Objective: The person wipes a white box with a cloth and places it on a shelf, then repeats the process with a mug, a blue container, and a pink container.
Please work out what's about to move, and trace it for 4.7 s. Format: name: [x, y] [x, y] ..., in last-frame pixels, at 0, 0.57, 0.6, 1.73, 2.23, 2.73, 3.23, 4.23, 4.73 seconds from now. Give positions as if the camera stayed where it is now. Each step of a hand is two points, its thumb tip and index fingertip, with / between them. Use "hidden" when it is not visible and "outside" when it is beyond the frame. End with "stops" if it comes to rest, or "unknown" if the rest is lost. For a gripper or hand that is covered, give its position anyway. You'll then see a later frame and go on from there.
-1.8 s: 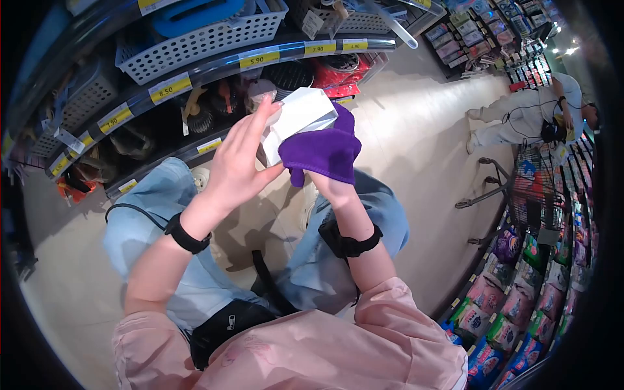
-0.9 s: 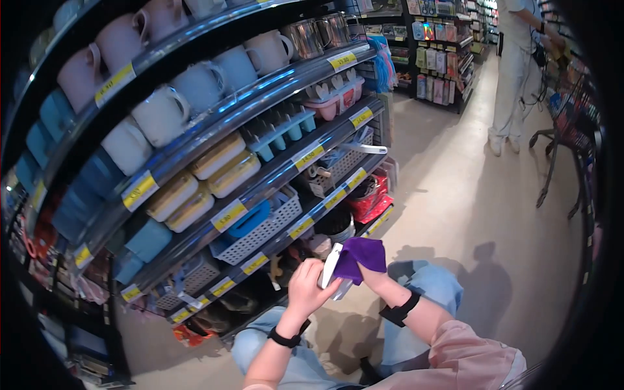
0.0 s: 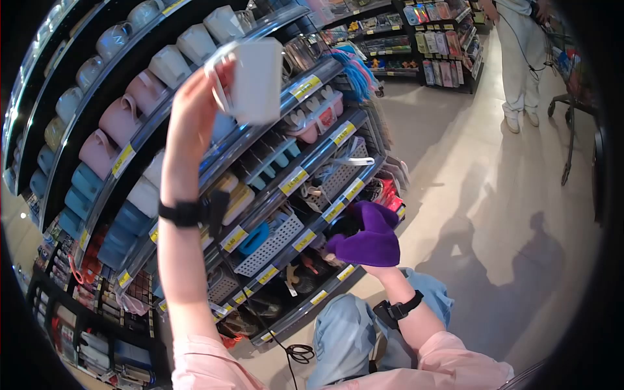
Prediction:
white faceted box-shaped mug: [253, 81] outside outside hidden hidden hidden hidden hidden hidden
purple cloth: [369, 239] [372, 231] [371, 233] [363, 237] [397, 236] [382, 225] [364, 221] [392, 224] [401, 222]
left hand: [210, 70]/[227, 64] outside outside [281, 50]/[292, 53] [321, 246]/[322, 244] [328, 266]/[325, 257] [273, 197]/[269, 185] [240, 97]/[244, 93] [236, 85]/[240, 84]
right hand: [350, 242]/[361, 214] [350, 246]/[361, 206] [350, 248]/[359, 208] [351, 253]/[345, 222] [381, 223]/[387, 214] [362, 215]/[368, 207] [349, 213]/[354, 208] [375, 218]/[379, 217] [384, 218]/[388, 214]

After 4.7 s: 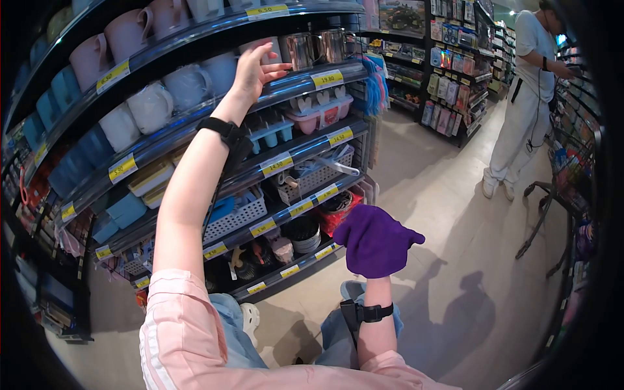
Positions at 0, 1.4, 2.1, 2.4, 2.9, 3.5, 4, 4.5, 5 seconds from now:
purple cloth: [376, 241] [277, 271] [280, 276] [287, 272] [290, 281] [282, 302] [280, 304] [282, 310] [280, 284]
round white mug: [263, 56] [251, 246] [253, 245] [261, 251] [272, 265] [260, 273] [247, 274] [250, 279] [251, 266]
left hand: [269, 46]/[272, 47] [229, 260]/[227, 276] [259, 271]/[249, 283] [265, 280]/[260, 286] [270, 300]/[263, 300] [247, 272]/[254, 247] [249, 292]/[254, 251] [249, 287]/[260, 253] [238, 255]/[250, 251]
right hand: [361, 231]/[366, 229] [261, 262]/[270, 234] [268, 284]/[269, 270] [272, 289]/[274, 279] [277, 274]/[274, 272] [270, 301]/[265, 289] [256, 294]/[262, 267] [262, 297]/[262, 272] [274, 288]/[262, 281]

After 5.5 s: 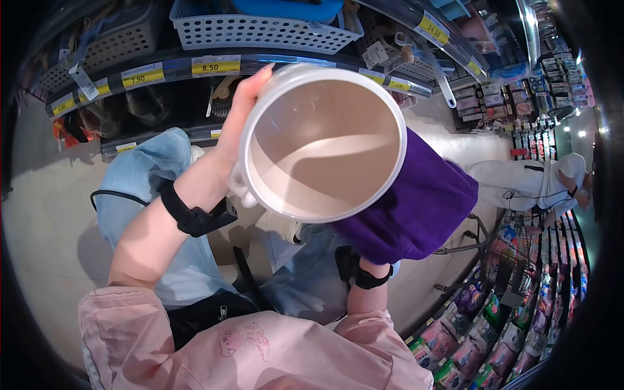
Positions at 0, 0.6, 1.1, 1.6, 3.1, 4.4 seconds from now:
purple cloth: [414, 203] [411, 217] [359, 227] [387, 220] [395, 216] [260, 258]
round white mug: [322, 143] [343, 144] [350, 172] [362, 186] [331, 141] [279, 227]
left hand: [254, 70]/[310, 86] [310, 105]/[340, 126] [334, 186]/[350, 120] [337, 199]/[368, 129] [288, 86]/[329, 100] [306, 206]/[275, 190]
right hand: [370, 213]/[390, 188] [359, 217]/[382, 183] [317, 213]/[346, 169] [375, 193]/[349, 162] [349, 214]/[372, 175] [244, 244]/[257, 226]

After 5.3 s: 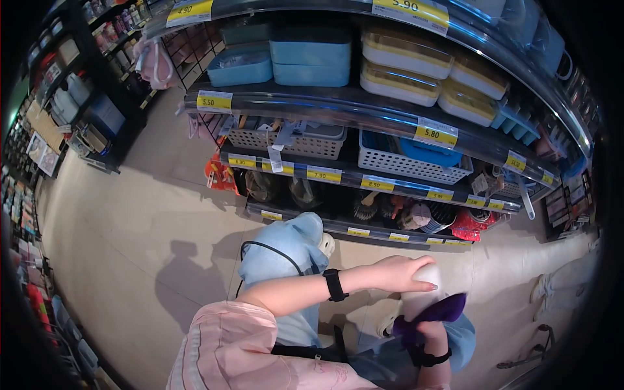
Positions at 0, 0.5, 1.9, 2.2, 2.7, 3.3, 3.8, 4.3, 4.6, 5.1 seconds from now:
purple cloth: [434, 314] [406, 329] [453, 309] [488, 309] [517, 299] [514, 294] [509, 294] [467, 261] [456, 252] [461, 249]
round white mug: [422, 292] [412, 298] [423, 281] [468, 289] hidden [575, 76] [572, 79] [570, 81] [570, 81] hidden
left hand: [427, 291]/[432, 262] [426, 286]/[420, 273] [432, 273]/[430, 273] [494, 282]/[477, 287] unknown
right hand: [422, 324]/[415, 296] [405, 322]/[399, 303] [435, 315]/[443, 301] [489, 297]/[496, 294] [519, 280]/[533, 279] [509, 282]/[523, 276] [507, 273]/[516, 275] [450, 254]/[469, 245] [435, 247]/[446, 238] [440, 249]/[450, 237]

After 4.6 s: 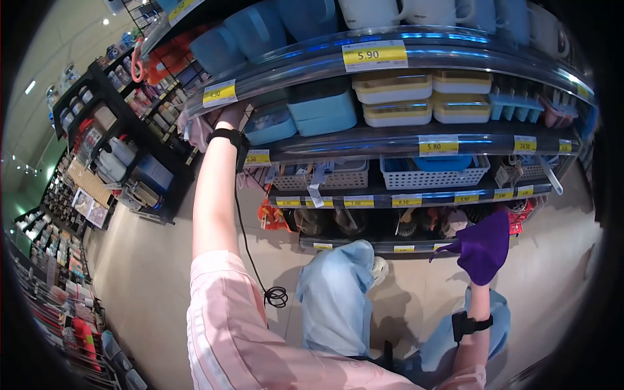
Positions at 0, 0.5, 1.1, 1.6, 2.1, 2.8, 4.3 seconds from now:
purple cloth: [483, 247] [483, 243] [482, 269] [504, 280] [505, 268] [520, 265] [533, 263]
light blue soap container: hidden hidden [317, 183] [493, 244] [489, 236] [492, 247] [502, 276]
left hand: [251, 93]/[245, 83] [241, 85]/[243, 79] [280, 198]/[286, 180] [473, 256]/[465, 234] [472, 261]/[461, 233] [475, 270]/[468, 242] [472, 295]/[494, 281]
right hand: [463, 247]/[471, 236] [464, 246]/[470, 234] [464, 268]/[486, 242] [483, 274]/[514, 239] [475, 263]/[514, 231] [512, 249]/[520, 242] [532, 271]/[520, 251]

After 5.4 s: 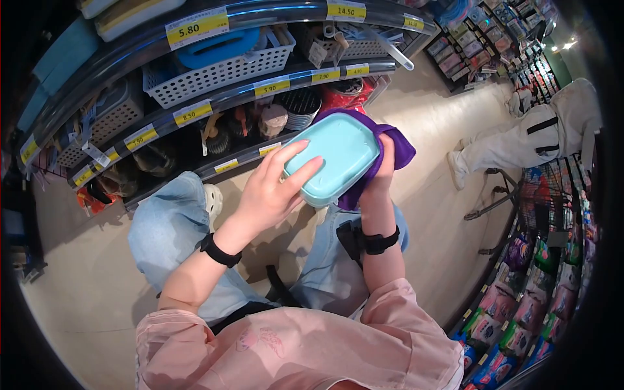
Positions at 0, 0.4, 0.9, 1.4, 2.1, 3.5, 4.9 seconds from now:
purple cloth: [388, 151] [369, 168] [304, 212] [260, 175] [332, 176] [298, 202] [185, 147]
light blue soap container: [331, 158] [315, 164] [325, 176] [325, 175] [305, 150] [287, 148] [282, 181]
left hand: [303, 185]/[321, 160] [285, 152]/[278, 131] [293, 164]/[270, 130] [328, 219]/[315, 154] [310, 182]/[274, 130] [285, 176]/[266, 124] [275, 221]/[269, 149]
right hand: [382, 133]/[352, 122] [376, 161]/[351, 142] [342, 149]/[308, 150] [333, 189]/[306, 192] [342, 160]/[331, 151] [310, 178]/[299, 161] [172, 158]/[171, 144]

